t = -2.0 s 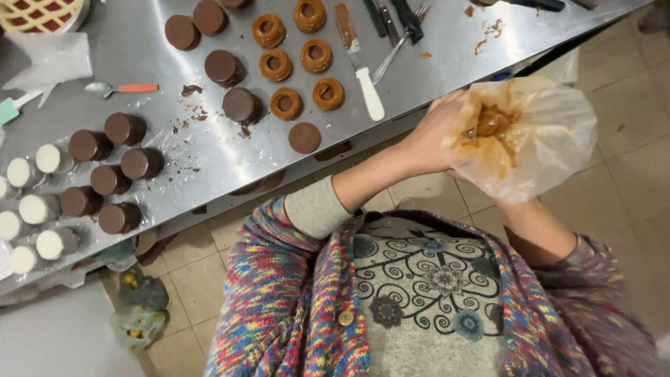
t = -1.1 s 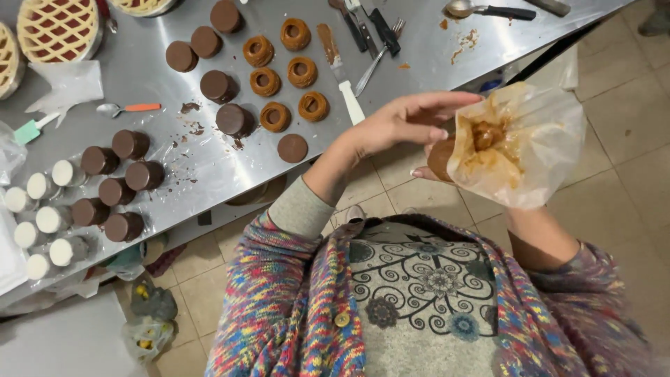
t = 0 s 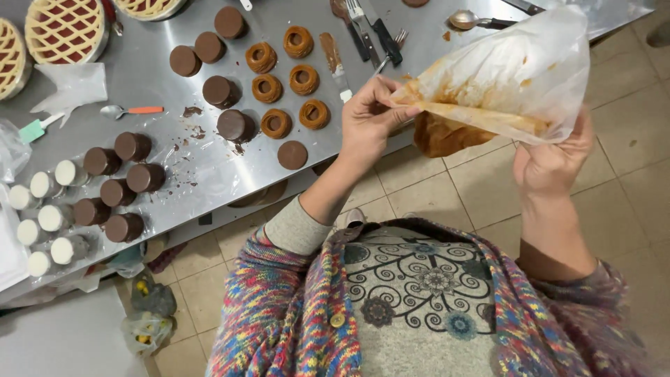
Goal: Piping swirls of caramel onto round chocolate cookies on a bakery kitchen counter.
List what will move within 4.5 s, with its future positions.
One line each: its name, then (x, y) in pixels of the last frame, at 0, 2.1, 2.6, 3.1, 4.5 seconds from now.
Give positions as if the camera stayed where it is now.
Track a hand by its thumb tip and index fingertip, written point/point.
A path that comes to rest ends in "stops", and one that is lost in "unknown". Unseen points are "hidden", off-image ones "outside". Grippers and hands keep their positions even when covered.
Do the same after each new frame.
piping bag of caramel: (482, 99) (407, 131) (426, 112) (450, 94) (441, 45)
left hand: (416, 109)/(398, 110) (437, 93)/(428, 81) (427, 111)/(405, 99) (439, 118)/(412, 101) (397, 67)/(395, 46)
right hand: (525, 123)/(550, 95) (359, 90)/(344, 77) (407, 122)/(406, 101) (419, 110)/(415, 89) (401, 69)/(402, 51)

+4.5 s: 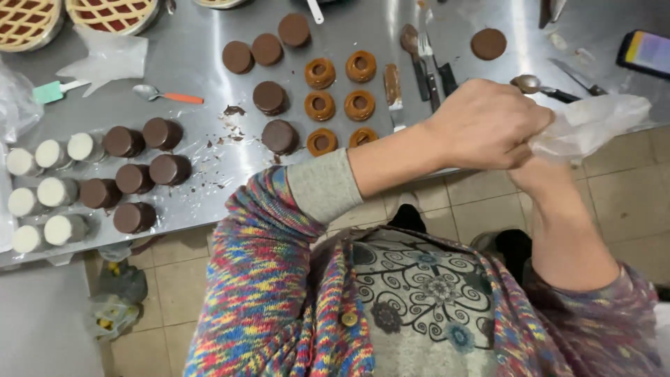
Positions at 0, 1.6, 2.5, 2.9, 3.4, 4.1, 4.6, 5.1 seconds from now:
piping bag of caramel: (565, 131) outside outside outside (541, 22) outside outside outside
left hand: (525, 145)/(531, 126) outside outside outside (531, 24)/outside outside outside outside
right hand: (496, 133)/(503, 117) (505, 23)/outside (470, 54)/(460, 49) (485, 46)/(476, 30) (461, 53)/(457, 15) (483, 36)/(480, 20) (472, 24)/outside (466, 43)/(455, 16)

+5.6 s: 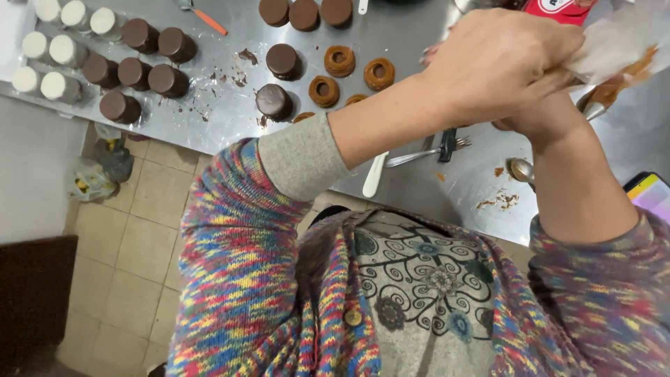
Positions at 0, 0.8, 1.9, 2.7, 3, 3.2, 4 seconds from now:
piping bag of caramel: (591, 54) (570, 56) (579, 126) (487, 174) (441, 143) (415, 178) (506, 268)
left hand: (567, 79)/(543, 62) (550, 73)/(531, 58) (566, 137)/(546, 120) (472, 197)/(456, 188) (387, 209)/(409, 114) (383, 227)/(425, 163) (491, 313)/(484, 275)
right hand: (471, 100)/(470, 72) (477, 98)/(475, 78) (439, 119)/(434, 97) (389, 144)/(396, 132) (403, 158)/(399, 144) (383, 166)/(398, 141) (458, 225)/(463, 195)

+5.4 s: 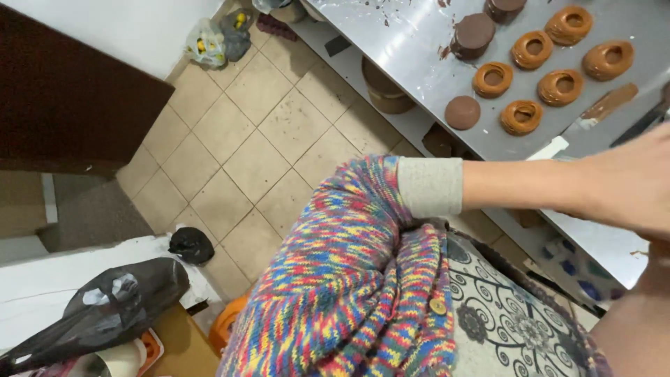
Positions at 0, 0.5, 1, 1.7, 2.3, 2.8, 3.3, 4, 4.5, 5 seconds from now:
piping bag of caramel: hidden (640, 219) (648, 239) outside outside (651, 235) (642, 220) (659, 198) outside (654, 199)
round chocolate cookie: (463, 112) (463, 112) (463, 112) (463, 112) (463, 112) (471, 108) (488, 106) (555, 161) (566, 176) (567, 176)
left hand: (660, 228)/(648, 195) (616, 259)/(640, 220) (624, 262)/(648, 211) (649, 268)/(669, 246) (610, 262)/(626, 205) (473, 123)/(462, 85) (496, 107)/(502, 97) (541, 114)/(581, 147) (552, 124)/(594, 163) (541, 118)/(595, 167)

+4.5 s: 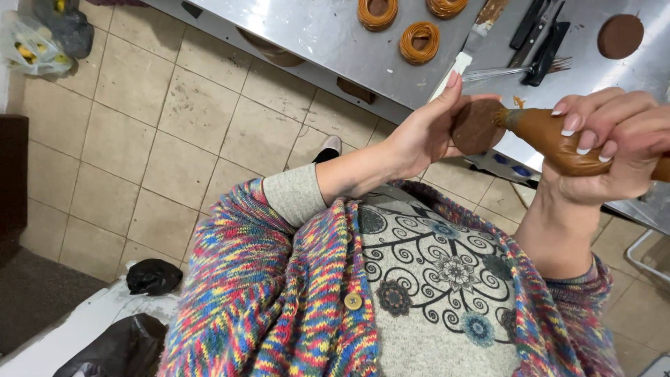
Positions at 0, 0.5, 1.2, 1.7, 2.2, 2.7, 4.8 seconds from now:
piping bag of caramel: (576, 145) (560, 143) (561, 162) (570, 129) (548, 157) (580, 125) (549, 170)
round chocolate cookie: (478, 126) (479, 127) (480, 116) (481, 122) (475, 109) (479, 118) (383, 54)
left hand: (450, 77)/(500, 100) (438, 75)/(502, 103) (426, 67)/(494, 85) (432, 73)/(502, 95) (419, 61)/(489, 81) (424, 67)/(497, 89) (385, 73)/(396, 56)
right hand: (643, 138)/(609, 151) (625, 126)/(596, 147) (633, 146)/(601, 171) (612, 98)/(619, 140) (571, 147)/(590, 147) (646, 100)/(622, 130) (606, 161)/(589, 174)

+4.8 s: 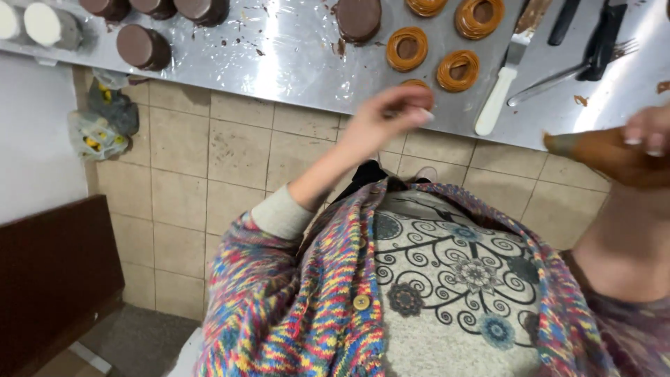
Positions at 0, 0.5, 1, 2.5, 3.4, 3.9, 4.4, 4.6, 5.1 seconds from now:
piping bag of caramel: (623, 155) (585, 138) (590, 140) (570, 144) (568, 143) (571, 146) outside outside outside
left hand: (422, 117)/(428, 93) (530, 174)/(549, 119) (435, 117)/(432, 76) (381, 131)/(378, 114) (372, 138)/(370, 125) (366, 127)/(360, 113) (370, 121)/(366, 109) (370, 119)/(367, 107) (373, 118)/(370, 104)
right hand: outside (576, 142)/(568, 106) (651, 130)/(618, 168) (625, 131)/(605, 167) (617, 127)/(604, 162) (633, 133)/(604, 169) (651, 129)/(598, 160) (652, 130)/(604, 157) outside/(619, 161)

